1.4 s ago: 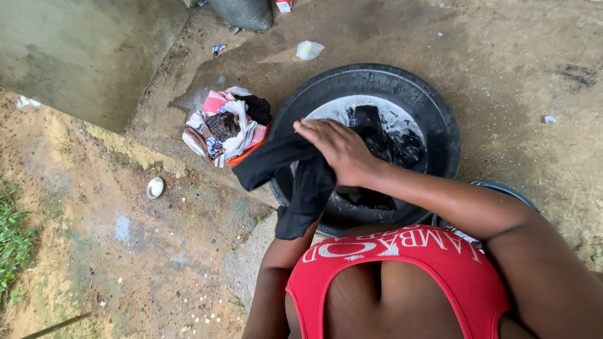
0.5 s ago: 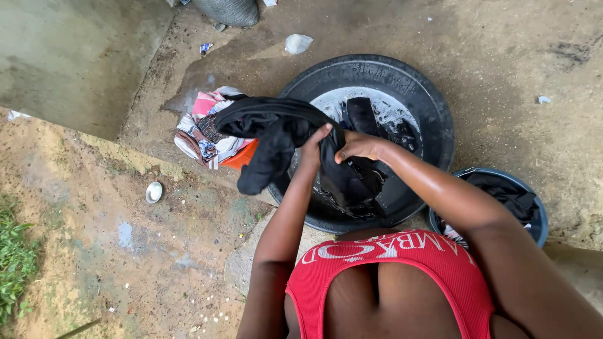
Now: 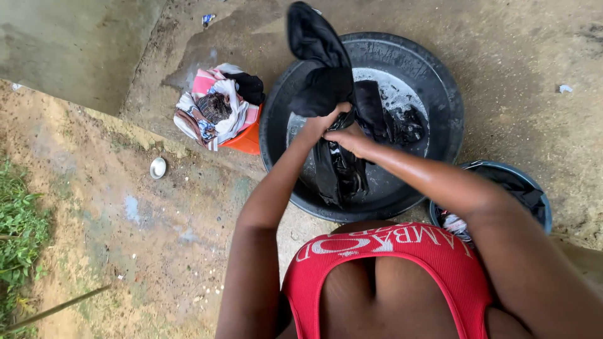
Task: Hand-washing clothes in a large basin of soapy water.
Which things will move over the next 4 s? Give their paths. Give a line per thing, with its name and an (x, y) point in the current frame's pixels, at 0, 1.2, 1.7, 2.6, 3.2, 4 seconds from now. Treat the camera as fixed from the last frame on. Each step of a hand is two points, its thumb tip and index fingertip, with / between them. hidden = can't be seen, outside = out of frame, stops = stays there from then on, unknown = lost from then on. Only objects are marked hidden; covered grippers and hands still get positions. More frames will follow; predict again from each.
black zippered garment: (330, 104) (353, 134) (352, 137) (355, 142) (353, 149) (355, 156)
left hand: (347, 113)/(345, 105) (329, 158)/(327, 150) (339, 158)/(340, 153) (344, 166)/(346, 162) (329, 158)/(329, 156) (317, 160)/(319, 162)
right hand: (323, 141)/(324, 131) (346, 142)/(344, 137) (350, 140)/(346, 141) (349, 143)/(343, 145) (350, 143)/(347, 145) (348, 150)/(346, 151)

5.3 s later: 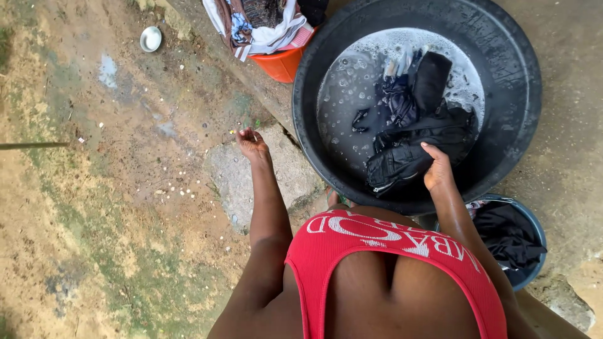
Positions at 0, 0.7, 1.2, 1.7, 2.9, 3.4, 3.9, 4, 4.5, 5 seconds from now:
black zippered garment: (415, 149) (407, 146) (408, 148) (419, 158) (384, 80) (383, 79) (406, 65) (415, 62) (397, 41) (391, 63)
left hand: (231, 129)/(236, 127) (248, 123)/(253, 122) (277, 129)/(261, 120) (364, 158)/(363, 141) (387, 127)/(389, 110) (398, 107)/(394, 80) (399, 114)/(400, 62) (386, 133)/(391, 52) (375, 114)/(386, 86) (393, 102)/(381, 70)
right hand: (423, 144)/(421, 140) (414, 141)/(412, 137) (405, 143)/(402, 141) (396, 166)/(404, 156) (377, 101)/(386, 67) (369, 138)/(366, 111) (379, 114)/(396, 83) (387, 108)/(411, 71) (387, 100)/(416, 37) (371, 131)/(377, 104)

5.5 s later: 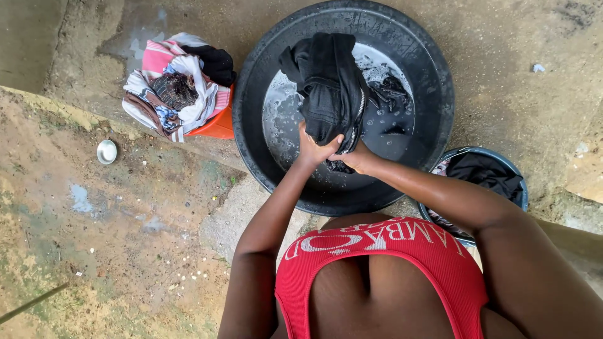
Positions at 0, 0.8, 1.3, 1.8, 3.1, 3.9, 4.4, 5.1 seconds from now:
black zippered garment: (330, 94) (334, 100) (306, 101) (287, 105) (472, 201) (429, 205) (469, 215) (488, 178)
left hand: (343, 135)/(332, 115) (336, 136)/(317, 116) (277, 149)/(297, 136) (257, 165)/(271, 152) (430, 210)/(430, 187) (417, 223)/(414, 216) (449, 212)/(449, 204) (371, 170)/(371, 162)
right hand: (330, 160)/(329, 133) (329, 160)/(334, 144) (369, 102)/(336, 108) (360, 54)/(343, 58) (460, 231)/(476, 225) (407, 229)/(412, 234) (439, 218)/(445, 218) (419, 166)/(420, 170)

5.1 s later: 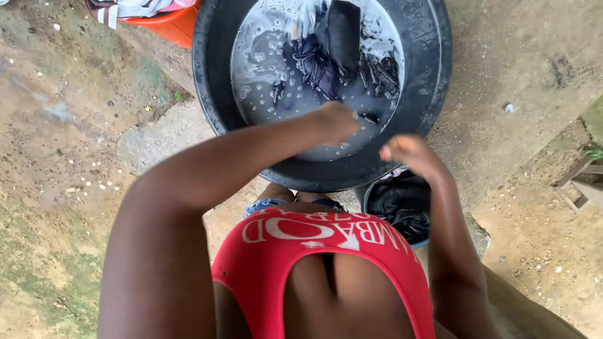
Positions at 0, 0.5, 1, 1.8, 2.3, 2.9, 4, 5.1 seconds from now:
plain black garment: (343, 38) (343, 38) (343, 38) (369, 75) (362, 101) (351, 104) (300, 87) (311, 96)
left hand: (340, 142)/(343, 134) (295, 152)/(292, 149) (299, 144)/(296, 141) (316, 140)/(308, 129) (339, 145)/(320, 91) (281, 97)/(286, 84) (191, 48)/(204, 45) (295, 103)/(312, 89)
right hand: (387, 152)/(385, 155) (340, 143)/(341, 137) (351, 138)/(355, 118) (342, 110)/(342, 115) (459, 32)/(440, 75) (456, 49)/(444, 71) (340, 101)/(352, 83) (359, 80)/(358, 30)

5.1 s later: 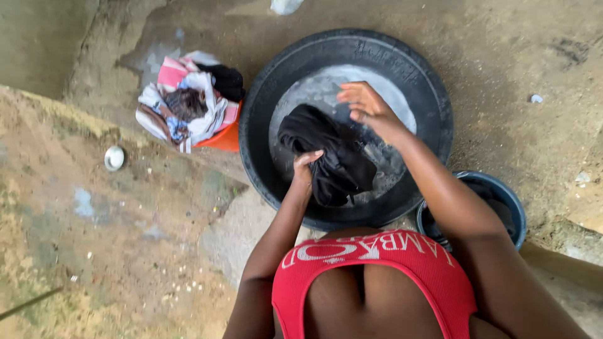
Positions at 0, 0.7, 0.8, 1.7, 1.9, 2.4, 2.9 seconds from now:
plain black garment: (325, 153) (337, 162) (333, 164) (328, 189) (332, 179) (317, 158) (320, 151)
left hand: (313, 160)/(325, 148) (331, 152)/(327, 119) (320, 155)/(338, 109) (338, 160)/(330, 153) (342, 154)/(327, 145) (346, 177)/(338, 153) (345, 183)/(350, 173)
right hand: (346, 127)/(337, 99) (340, 164)/(331, 145) (338, 167)/(327, 149) (315, 189)/(317, 171) (322, 185)/(330, 158) (323, 171)/(335, 138) (345, 164)/(338, 119)

